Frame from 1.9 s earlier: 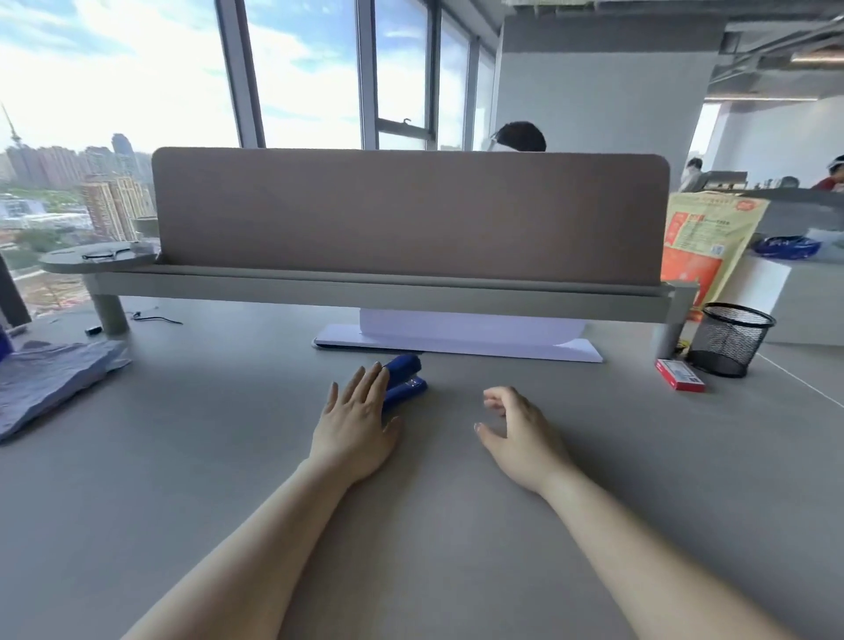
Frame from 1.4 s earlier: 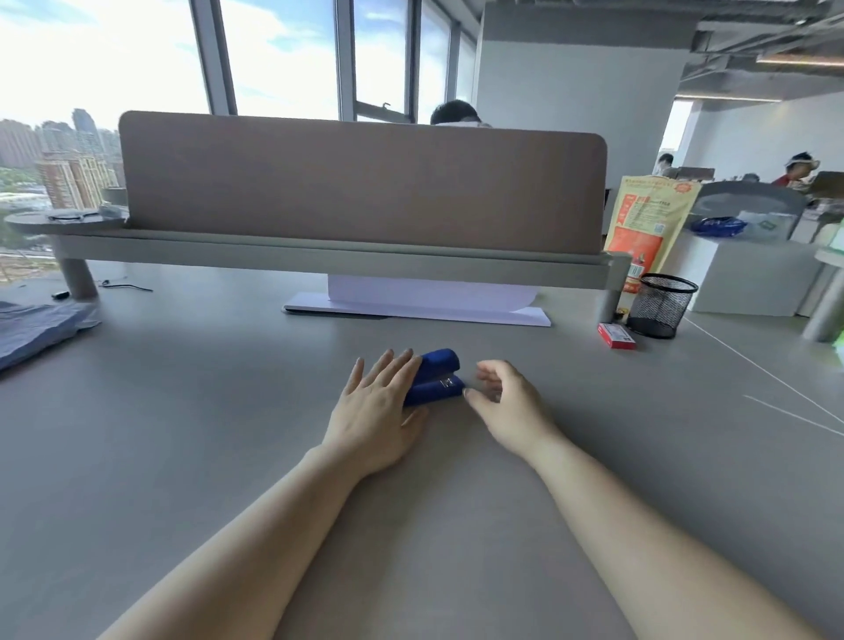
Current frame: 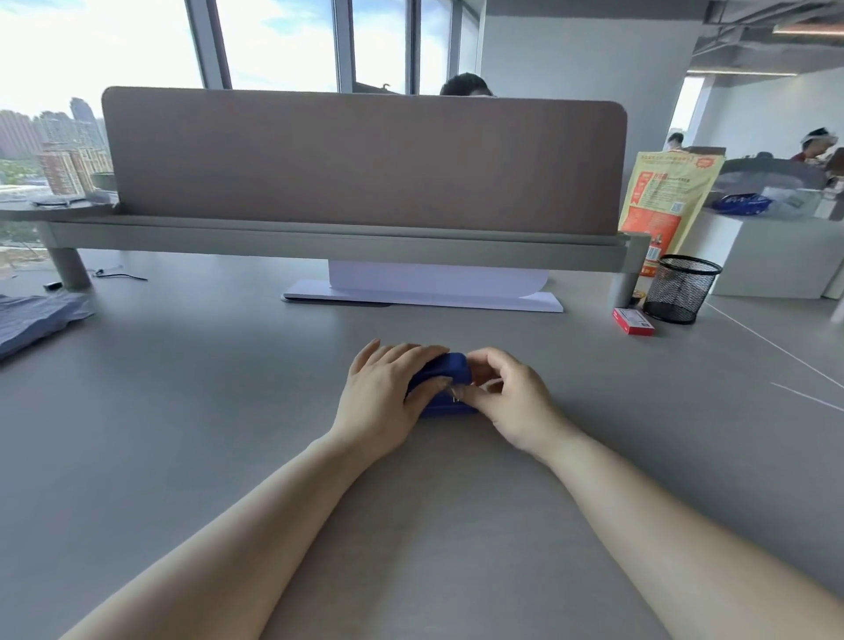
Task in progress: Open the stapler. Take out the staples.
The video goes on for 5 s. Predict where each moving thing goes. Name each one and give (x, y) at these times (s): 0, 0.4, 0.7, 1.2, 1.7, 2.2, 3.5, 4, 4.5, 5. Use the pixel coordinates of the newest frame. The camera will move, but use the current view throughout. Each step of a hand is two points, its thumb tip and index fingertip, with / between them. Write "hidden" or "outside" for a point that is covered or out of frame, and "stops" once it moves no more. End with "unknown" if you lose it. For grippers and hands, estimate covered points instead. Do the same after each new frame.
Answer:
blue stapler: (438, 387) (430, 383) (439, 377) (430, 377) (423, 371) stops
red and white staple box: (633, 321) (633, 321) (633, 321) (633, 321) (633, 321) (633, 321) (676, 408) (654, 410) stops
left hand: (445, 372)/(446, 347) (410, 334)/(410, 313) (381, 333)/(377, 312) (352, 360)/(319, 346) (358, 362)/(325, 331) (613, 417)/(592, 366) (631, 414)/(600, 376) (656, 434)/(628, 378) (652, 437)/(632, 386) (653, 439)/(642, 391)
right hand: (450, 385)/(454, 366) (468, 370)/(467, 362) (484, 366)/(483, 357) (497, 372)/(491, 357) (507, 374)/(501, 353) (657, 393)/(657, 374) (678, 424)/(679, 416) (676, 436)/(677, 403) (669, 436)/(668, 398) (675, 441)/(684, 403)

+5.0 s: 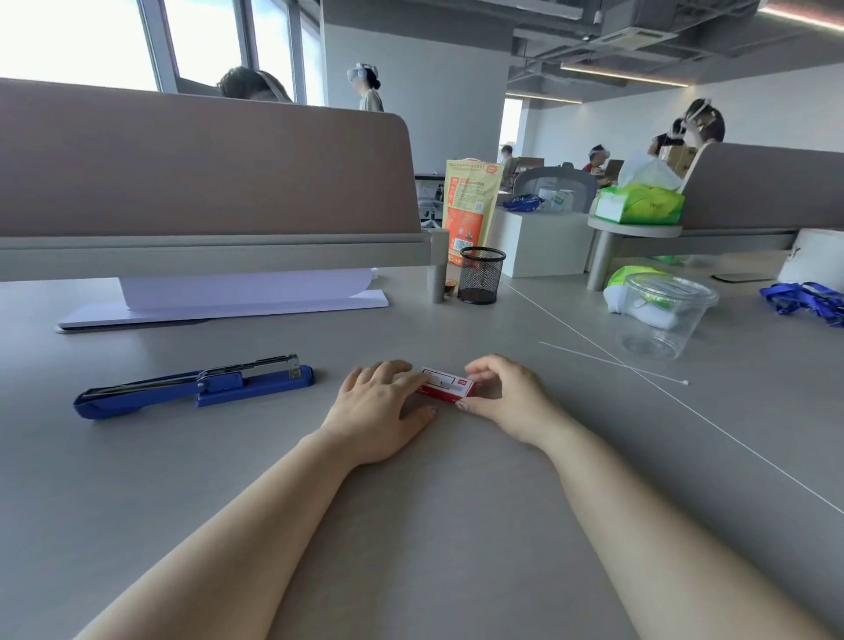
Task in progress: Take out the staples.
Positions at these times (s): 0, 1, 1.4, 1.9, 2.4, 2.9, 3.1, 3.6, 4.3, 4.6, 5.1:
strip of silver staples: hidden hidden hidden hidden hidden (484, 389) (486, 380) (519, 397) (500, 406) (494, 407) (480, 407)
right hand: (457, 402)/(464, 369) (486, 408)/(480, 378) (485, 382)/(476, 380) (494, 389)/(481, 381) (488, 390)/(481, 383) (484, 379)/(488, 376) (490, 366)/(487, 355) (521, 380)/(488, 386) (492, 385)/(465, 384) (488, 387)/(462, 384) (475, 389)/(451, 380)

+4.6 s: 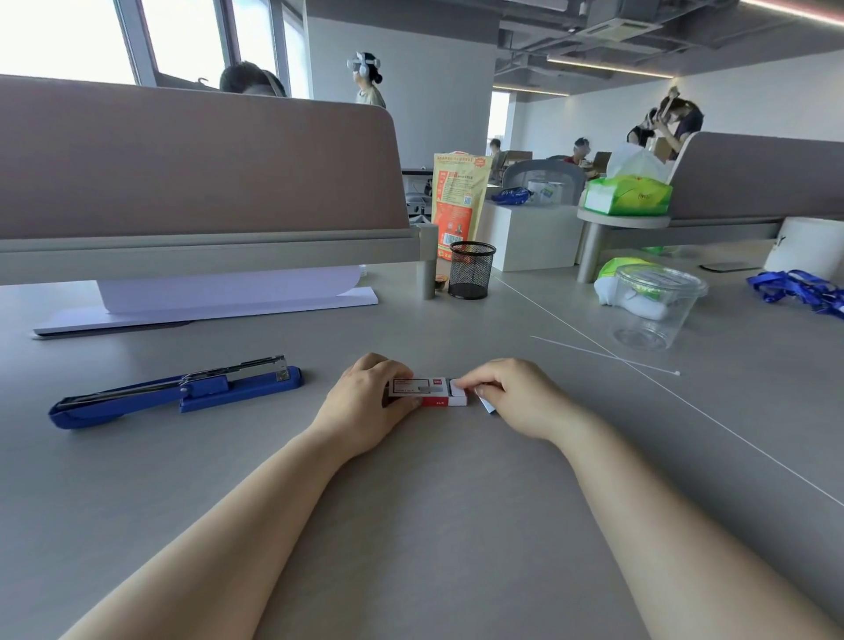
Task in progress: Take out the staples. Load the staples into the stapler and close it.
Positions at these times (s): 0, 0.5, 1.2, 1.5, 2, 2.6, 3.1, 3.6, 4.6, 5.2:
strip of silver staples: (487, 404) (472, 404) (441, 367) (318, 363) (269, 361) (260, 358) (259, 375) (258, 378) (259, 374) hidden
left hand: (417, 397)/(412, 373) (420, 397)/(413, 376) (389, 374)/(375, 336) (216, 401)/(200, 357) (177, 394)/(172, 358) (173, 400)/(171, 380) (172, 402)/(172, 381) (171, 406)/(172, 381) (172, 398)/(177, 374) (161, 393)/(172, 371)
right hand: (481, 384)/(454, 382) (467, 386)/(443, 378) (452, 356)/(439, 349) (329, 354)/(313, 348) (268, 363)/(269, 344) (266, 364)/(259, 347) (261, 384)/(257, 369) (260, 387)/(254, 370) (273, 377)/(261, 362) (282, 382)/(272, 360)

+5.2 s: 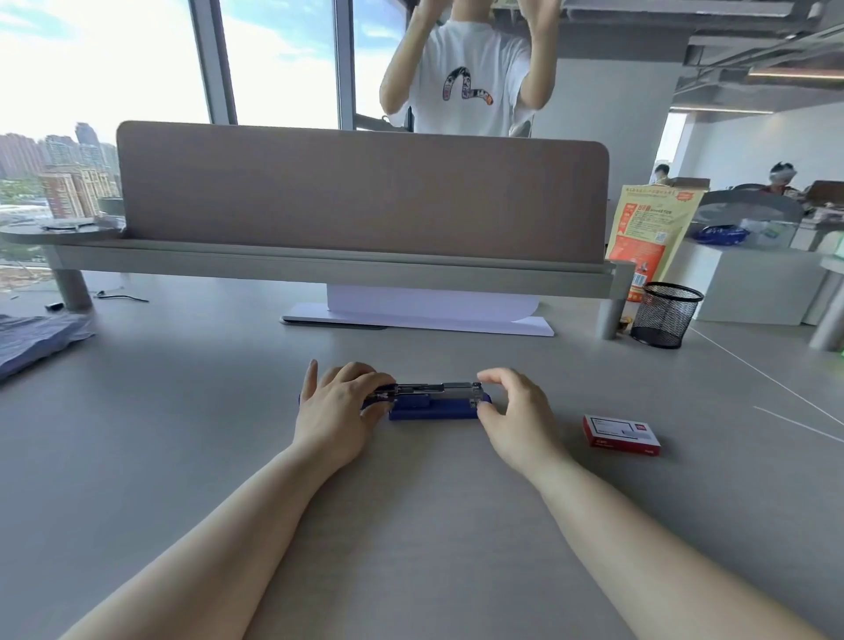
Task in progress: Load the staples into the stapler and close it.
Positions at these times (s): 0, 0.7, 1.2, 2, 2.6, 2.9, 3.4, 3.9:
blue stapler: (419, 401) (417, 400) (429, 396) (441, 402) (445, 401) (467, 398) (478, 345) (482, 329)
red and white staple box: (621, 434) (621, 434) (621, 434) (621, 434) (621, 434) (614, 433) (553, 365) (521, 343)
left hand: (387, 390)/(394, 371) (353, 362)/(292, 335) (418, 394)/(418, 343) (435, 420)/(436, 370) (455, 428)/(435, 369) (479, 431)/(453, 365) (480, 365)/(467, 326) (483, 348)/(472, 312)
right hand: (483, 401)/(475, 378) (480, 413)/(486, 384) (483, 414)/(480, 379) (500, 405)/(461, 372) (540, 408)/(534, 370) (632, 450)/(617, 425) (544, 381)/(559, 355) (515, 355)/(527, 333)

